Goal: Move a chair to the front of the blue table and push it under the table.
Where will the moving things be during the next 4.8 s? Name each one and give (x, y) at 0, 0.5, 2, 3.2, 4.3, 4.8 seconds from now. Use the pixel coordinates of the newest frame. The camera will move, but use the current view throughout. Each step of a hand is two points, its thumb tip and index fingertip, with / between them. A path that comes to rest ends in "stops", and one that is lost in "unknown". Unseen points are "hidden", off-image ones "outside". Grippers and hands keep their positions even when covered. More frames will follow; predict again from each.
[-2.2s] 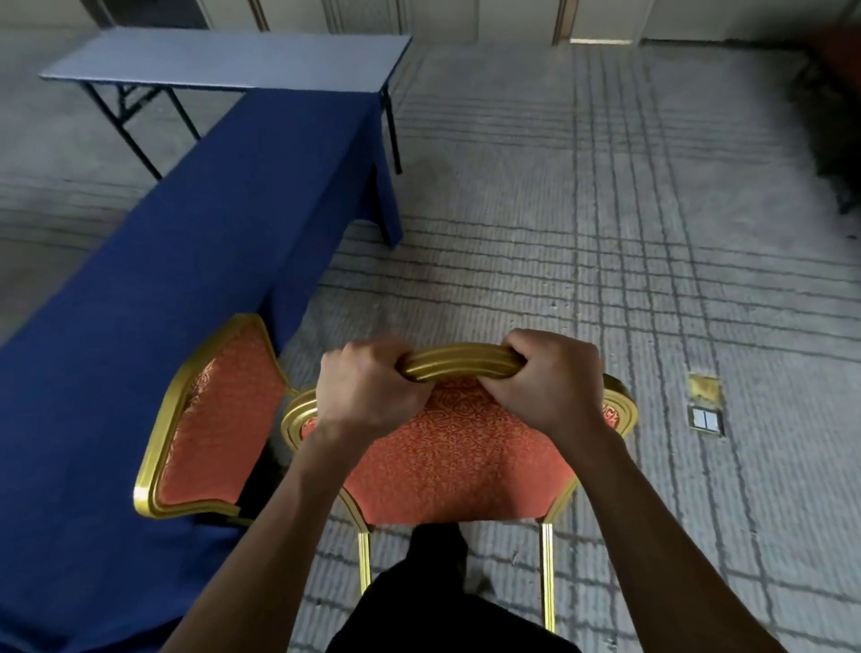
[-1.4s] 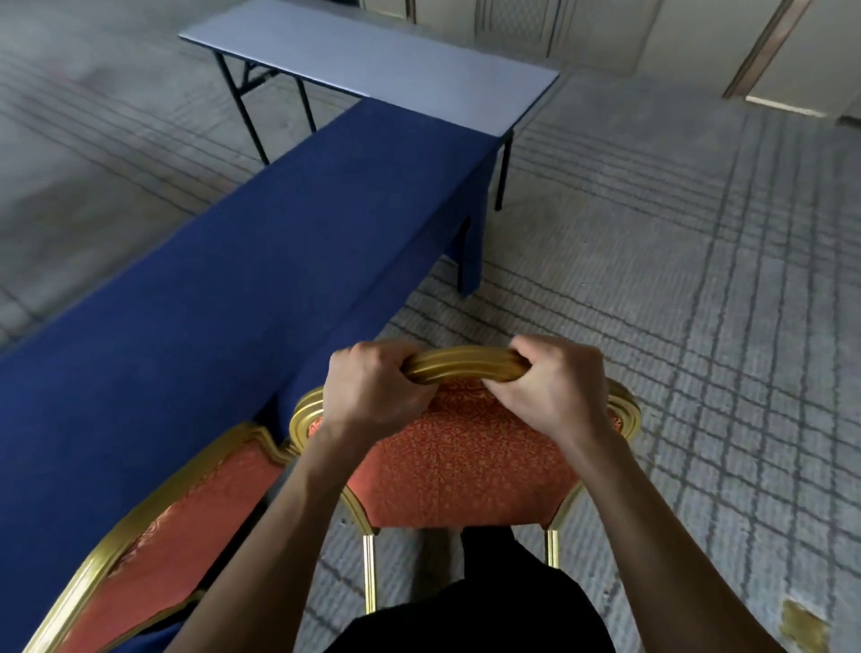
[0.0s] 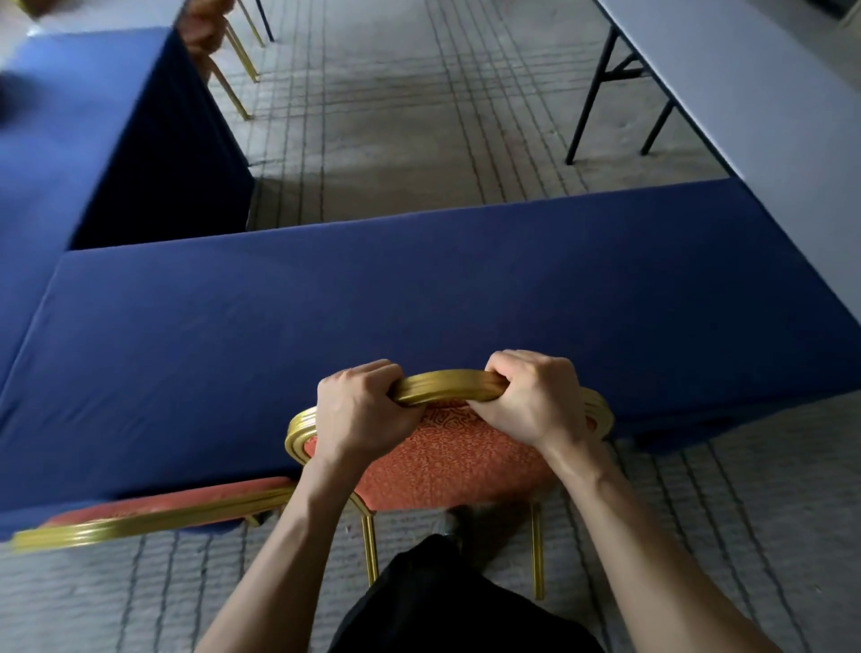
orange banquet chair with gold frame: (451, 451) (494, 550) outside (472, 562) (475, 491) (477, 502)
left hand: (409, 400)/(384, 408) (469, 482)/(437, 479) outside (430, 532)/(450, 536) (430, 467)/(440, 466) (408, 470)/(443, 476)
right hand: (474, 379)/(505, 393) (492, 481)/(519, 473) outside (509, 526)/(495, 524) (502, 460)/(486, 454) (507, 453)/(479, 471)

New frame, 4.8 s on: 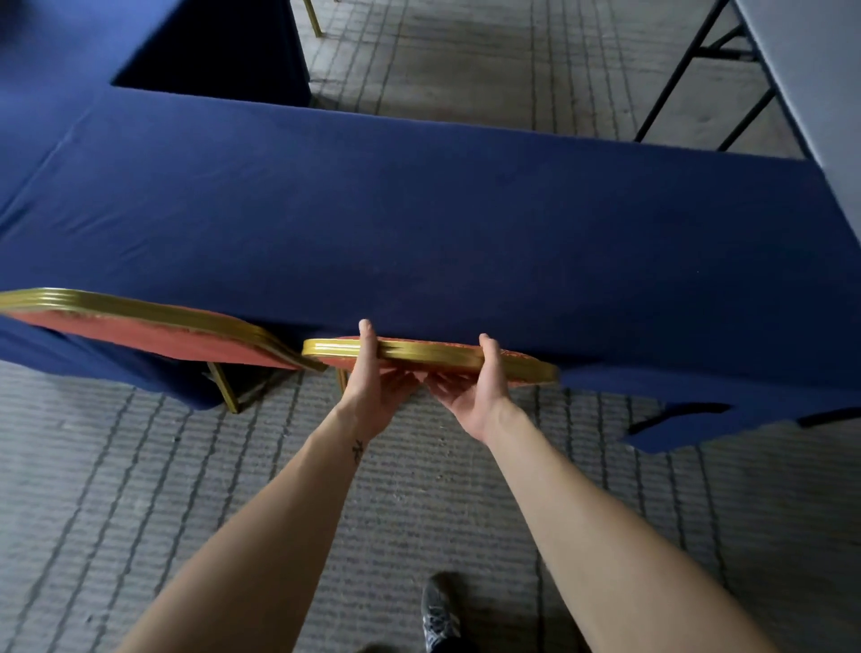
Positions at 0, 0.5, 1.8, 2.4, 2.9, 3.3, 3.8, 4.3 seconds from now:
orange banquet chair with gold frame: (430, 358) (425, 396) hidden hidden hidden hidden hidden hidden
left hand: (372, 321)/(409, 349) (146, 409)/(228, 396) unknown
right hand: (477, 334)/(446, 355) (290, 376)/(265, 388) unknown

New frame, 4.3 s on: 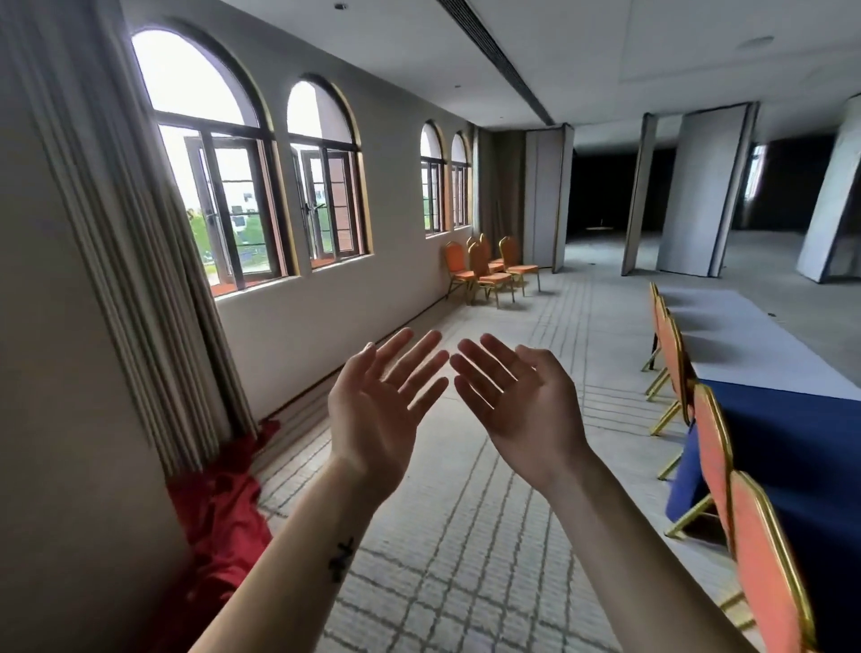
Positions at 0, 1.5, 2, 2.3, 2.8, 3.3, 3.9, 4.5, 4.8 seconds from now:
left hand: (376, 349)/(416, 333) (395, 248)/(407, 247) (405, 247)/(415, 247) (410, 244)/(418, 244) (414, 236)/(421, 236) (427, 231)/(433, 231) (437, 229)/(443, 230) (444, 230)/(448, 231) (446, 228)/(450, 228)
right hand: (513, 354)/(480, 345) (432, 253)/(425, 253) (433, 251)/(428, 249) (435, 248)/(429, 248) (433, 237)/(429, 237) (444, 233)/(440, 233) (452, 230)/(449, 231) stops

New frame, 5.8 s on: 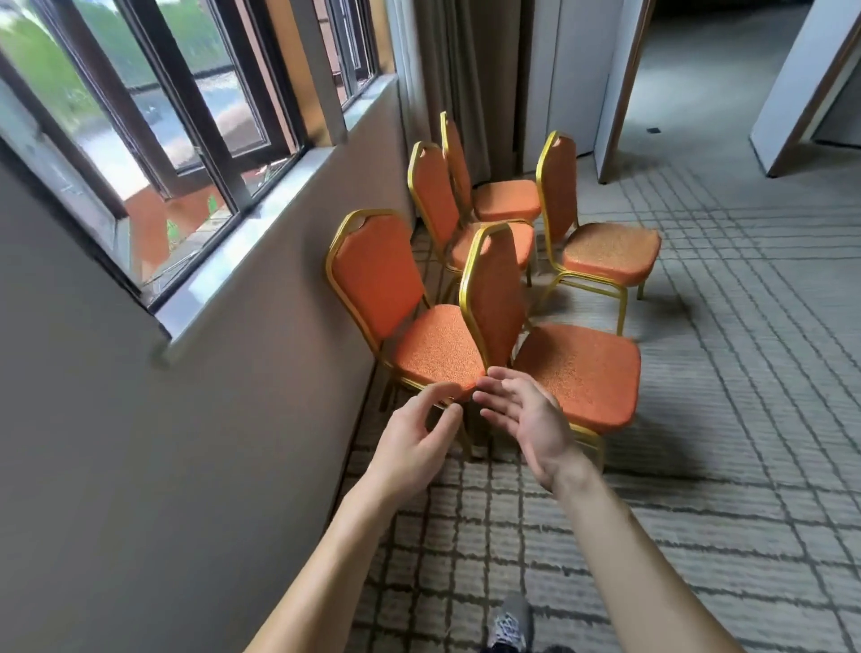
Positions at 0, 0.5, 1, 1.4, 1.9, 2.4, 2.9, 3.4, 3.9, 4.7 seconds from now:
orange banquet chair with gold frame: (500, 310) (500, 310) (500, 310) (499, 311) (502, 322) (503, 324) (534, 320) (565, 327) (590, 330) (649, 345)
left hand: (458, 405)/(465, 389) (457, 284)/(463, 269) (454, 245)/(465, 227) (456, 242)/(483, 227) (471, 236)/(491, 237) (487, 238)/(498, 241) (519, 235)/(522, 231) (558, 220)/(568, 219) (612, 212)/(617, 209) (683, 229)/(684, 222)
right hand: (505, 381)/(486, 373) (479, 260)/(472, 262) (459, 236)/(465, 231) (463, 242)/(478, 237) (466, 247)/(485, 242) (474, 252)/(492, 243) (508, 241)/(523, 237) (551, 237)/(563, 236) (604, 225)/(621, 229) (693, 235)/(721, 231)

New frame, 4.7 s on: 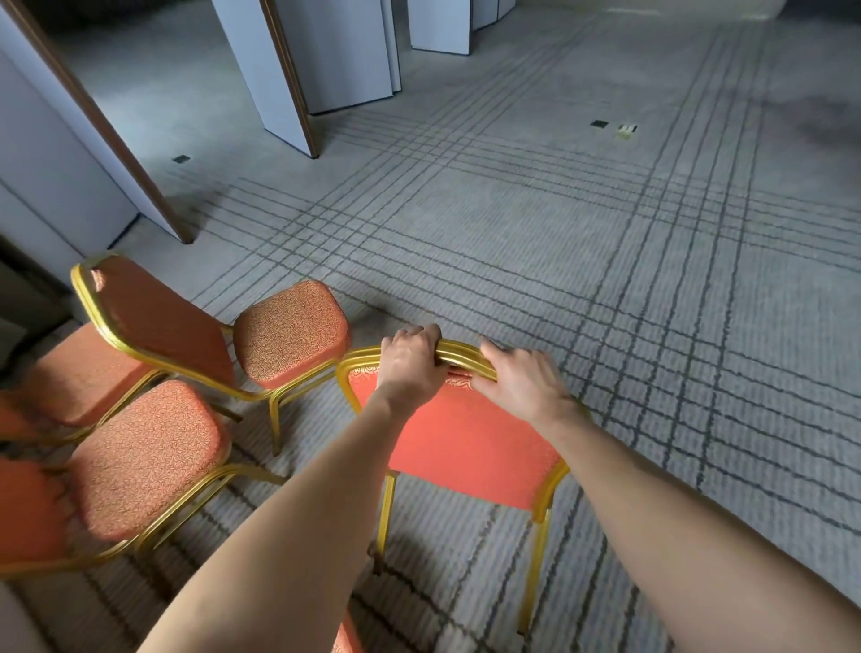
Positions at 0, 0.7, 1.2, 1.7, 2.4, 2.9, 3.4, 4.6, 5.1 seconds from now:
orange banquet chair with gold frame: (460, 434) (492, 399) (495, 347) (537, 325) (857, 320) outside outside outside hidden
left hand: (441, 362)/(433, 353) (480, 326)/(463, 317) (493, 284)/(472, 288) (549, 269)/(524, 265) outside outside outside unknown
right hand: (469, 371)/(483, 341) (517, 340)/(539, 321) (528, 294)/(554, 301) (593, 271)/(617, 295) outside outside outside unknown

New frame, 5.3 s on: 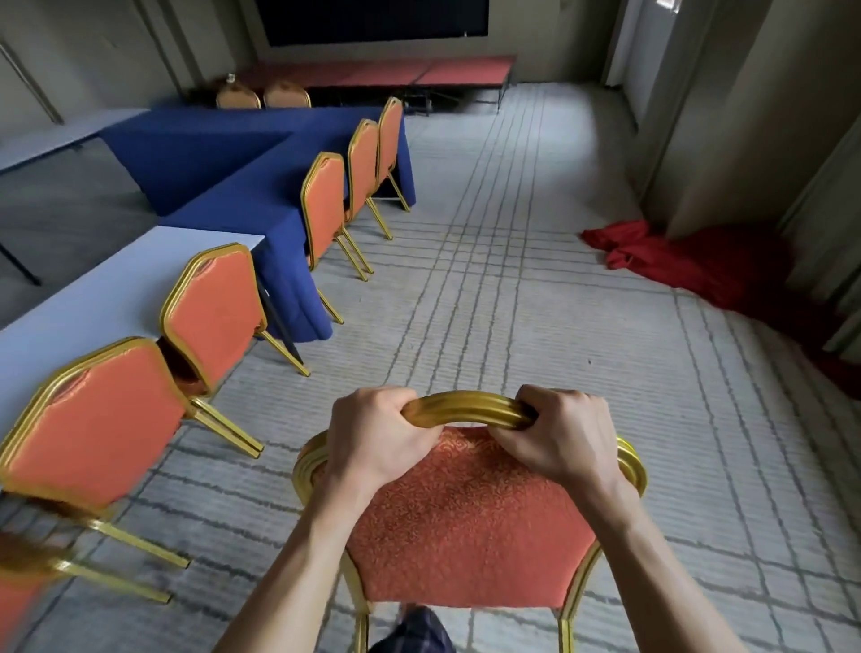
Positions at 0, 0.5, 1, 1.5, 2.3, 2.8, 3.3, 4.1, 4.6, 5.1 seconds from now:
orange banquet chair with gold frame: (467, 514) (460, 286) (494, 190) (497, 139) (491, 93) (489, 76) (482, 60) (468, 47) (447, 41) (427, 39)
left hand: (440, 418)/(393, 429) (444, 241)/(417, 243) (481, 166)/(466, 161) (484, 124)/(473, 119) (484, 80)/(474, 78) (479, 69)/(472, 65) (474, 54)/(468, 51) (457, 42)/(453, 42) (438, 34)/(434, 37) (419, 37)/(416, 34)
right hand: (498, 422)/(542, 425) (481, 238)/(507, 242) (509, 161)/(526, 168) (507, 118)/(521, 121) (500, 77)/(510, 82) (494, 63)/(503, 66) (486, 53)/(495, 51) (467, 41)/(474, 41) (447, 35)/(453, 35) (425, 35)/(430, 35)

